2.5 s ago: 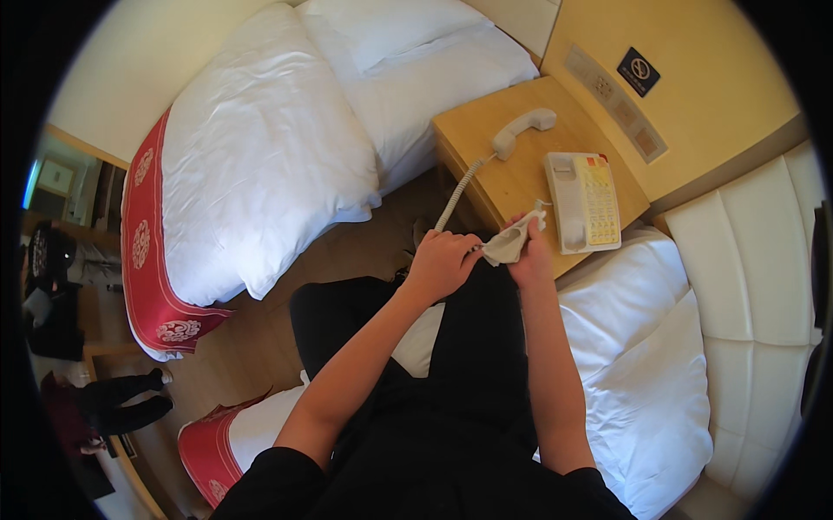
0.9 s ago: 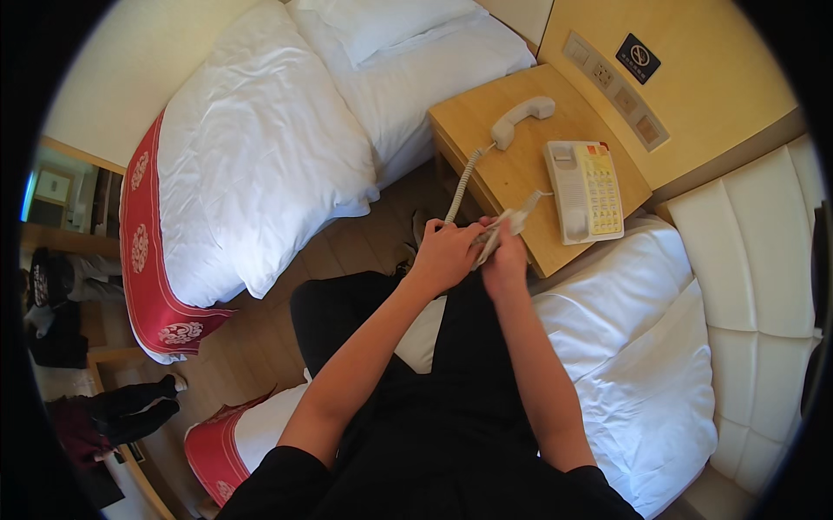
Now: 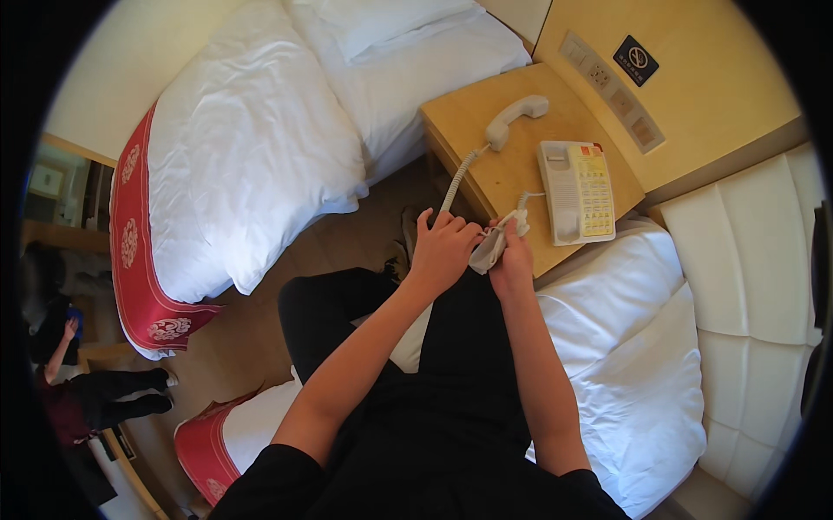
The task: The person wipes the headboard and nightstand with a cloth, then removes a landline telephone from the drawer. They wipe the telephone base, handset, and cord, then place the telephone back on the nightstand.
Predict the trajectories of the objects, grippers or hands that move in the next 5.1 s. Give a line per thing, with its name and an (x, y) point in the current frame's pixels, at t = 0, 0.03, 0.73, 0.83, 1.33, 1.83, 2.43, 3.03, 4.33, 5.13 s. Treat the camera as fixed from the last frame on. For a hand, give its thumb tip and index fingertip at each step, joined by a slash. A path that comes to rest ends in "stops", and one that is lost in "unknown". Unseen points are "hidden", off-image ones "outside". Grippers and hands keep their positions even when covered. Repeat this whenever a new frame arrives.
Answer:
white cleaning cloth: (495, 244) (496, 245) (483, 249) (480, 249) (524, 227) (500, 248) (497, 261) (529, 254) (507, 288) (533, 279)
beige telephone handset: (513, 114) (513, 114) (513, 114) (513, 114) (513, 114) (513, 114) (513, 114) (513, 114) (515, 179) (503, 213)
coiled telephone cord: (484, 233) (485, 233) (485, 230) (482, 233) (490, 237) (495, 238) (500, 248) (506, 268) (509, 275) (525, 285)
left hand: (476, 237)/(473, 232) (476, 239)/(474, 234) (477, 243)/(478, 234) (474, 244)/(474, 236) (479, 247)/(476, 242) (483, 259)/(482, 250) (489, 257)/(493, 247) (490, 283)/(507, 264) (499, 290)/(514, 273) (502, 295)/(512, 283)
right hand: (517, 218)/(501, 218) (520, 219)/(503, 219) (505, 231)/(483, 224) (495, 235)/(477, 227) (551, 207)/(535, 204) (512, 236)/(492, 229) (529, 242)/(505, 230) (556, 240)/(541, 232) (536, 271)/(510, 259) (565, 266)/(540, 254)

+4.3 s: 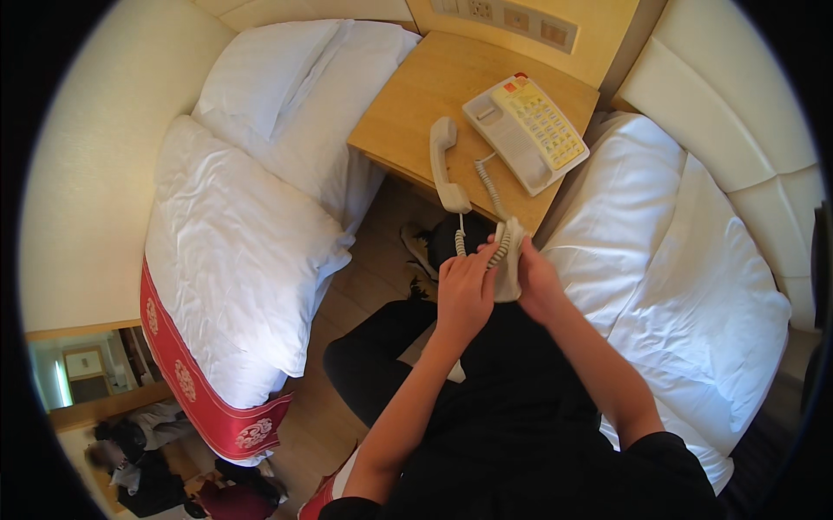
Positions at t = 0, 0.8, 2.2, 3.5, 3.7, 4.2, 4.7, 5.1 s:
white cleaning cloth: (508, 263) (527, 242) (552, 250) (532, 204) (449, 288) (452, 240) (420, 293) (416, 311)
beige telephone handset: (441, 165) (451, 203) (448, 220) (391, 336) (383, 351) (387, 383) (397, 371) (402, 356)
coiled telephone cord: (500, 251) (521, 252) (537, 249) (475, 259) (439, 272) (431, 284) (407, 280) (410, 262)
left hand: (494, 272)/(500, 249) (502, 275)/(505, 258) (518, 271)/(532, 242) (434, 314)/(427, 327) (426, 316)/(421, 306) (407, 342)/(409, 322) (413, 337)/(403, 313) (424, 332)/(385, 316)
right hand: (527, 232)/(496, 234) (552, 212)/(521, 214) (574, 224)/(553, 225) (554, 165)/(524, 169) (467, 249)/(427, 260) (456, 201)/(437, 210) (413, 295)/(405, 289) (403, 278)/(394, 281)

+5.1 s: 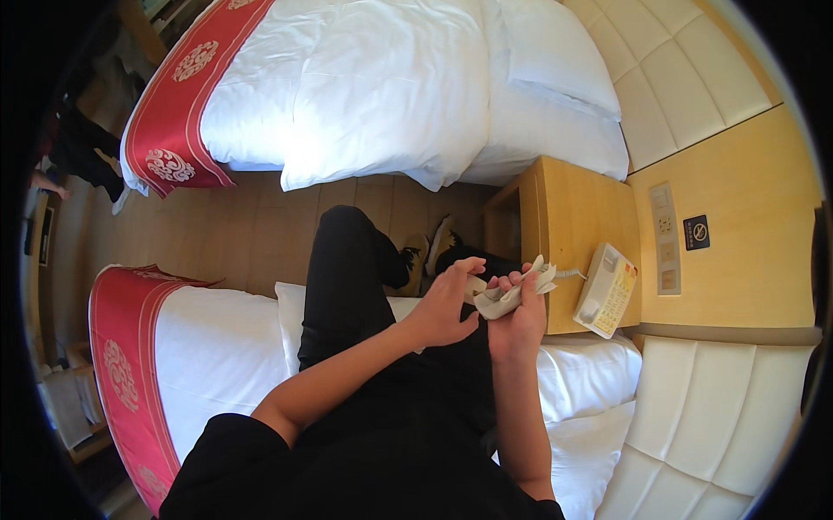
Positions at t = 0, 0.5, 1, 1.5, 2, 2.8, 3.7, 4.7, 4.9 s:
white cleaning cloth: (510, 294) (550, 293) (540, 321) (499, 265) (562, 284) (539, 283) hidden (572, 293) (593, 284)
beige telephone handset: (445, 299) (443, 294) (422, 284) (420, 283) (424, 285) (476, 259) (497, 292) (522, 285) (520, 293)
coiled telephone cord: (553, 274) (545, 286) (537, 285) (549, 268) (533, 275) (567, 272) (558, 263) hidden hidden
left hand: (478, 305)/(486, 269) (486, 302)/(491, 276) (469, 295)/(469, 260) (471, 299)/(488, 247) (475, 302)/(494, 250) (493, 303)/(500, 260) (536, 306)/(515, 272) (515, 278)/(529, 265) (514, 282)/(529, 275)
right hand: (537, 273)/(524, 266) (589, 276)/(578, 268) (566, 303)/(551, 296) (511, 272)/(503, 266) (573, 276)/(549, 268) (530, 281)/(527, 272) (486, 296)/(491, 269) (613, 291)/(598, 249) (596, 281)/(600, 244)

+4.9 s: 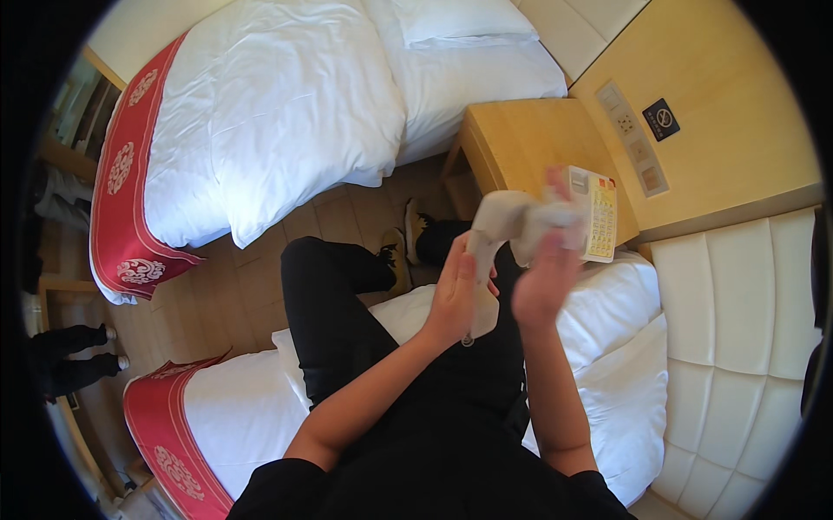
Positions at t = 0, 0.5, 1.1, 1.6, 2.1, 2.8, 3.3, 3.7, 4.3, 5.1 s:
white cleaning cloth: (549, 227) (527, 205) (544, 221) (547, 232) (480, 237) (498, 259) (489, 284) (563, 284) (575, 283) (466, 203)
beige telephone handset: (483, 261) (495, 276) (500, 279) (498, 275) (480, 270) (486, 291) (483, 254) (562, 278) (576, 283) (466, 199)
coiled telephone cord: hidden (474, 367) (471, 367) (476, 364) (539, 228) (544, 232) (538, 236) (512, 262) (524, 267) (511, 233)
wooden nightstand drawer: (483, 166) (483, 166) (483, 166) (483, 166) (483, 166) (483, 166) (483, 166) (483, 166) (490, 195) (450, 202)
left hand: (470, 254)/(488, 238) (488, 261)/(505, 253) (491, 267)/(508, 257) (496, 261)/(518, 279) (471, 258)/(491, 243) (508, 349)/(518, 301) (458, 234)/(492, 235) (507, 206)/(487, 211) (490, 183)/(479, 206) (427, 219)/(394, 191)
right hand: (549, 224)/(541, 179) (511, 228)/(501, 187) (521, 234)/(526, 188) (574, 204)/(544, 169) (500, 226)/(477, 193) (518, 237)/(505, 199) (500, 272)/(508, 236) (572, 286)/(574, 271) (592, 287)/(587, 274) (474, 190)/(489, 191)

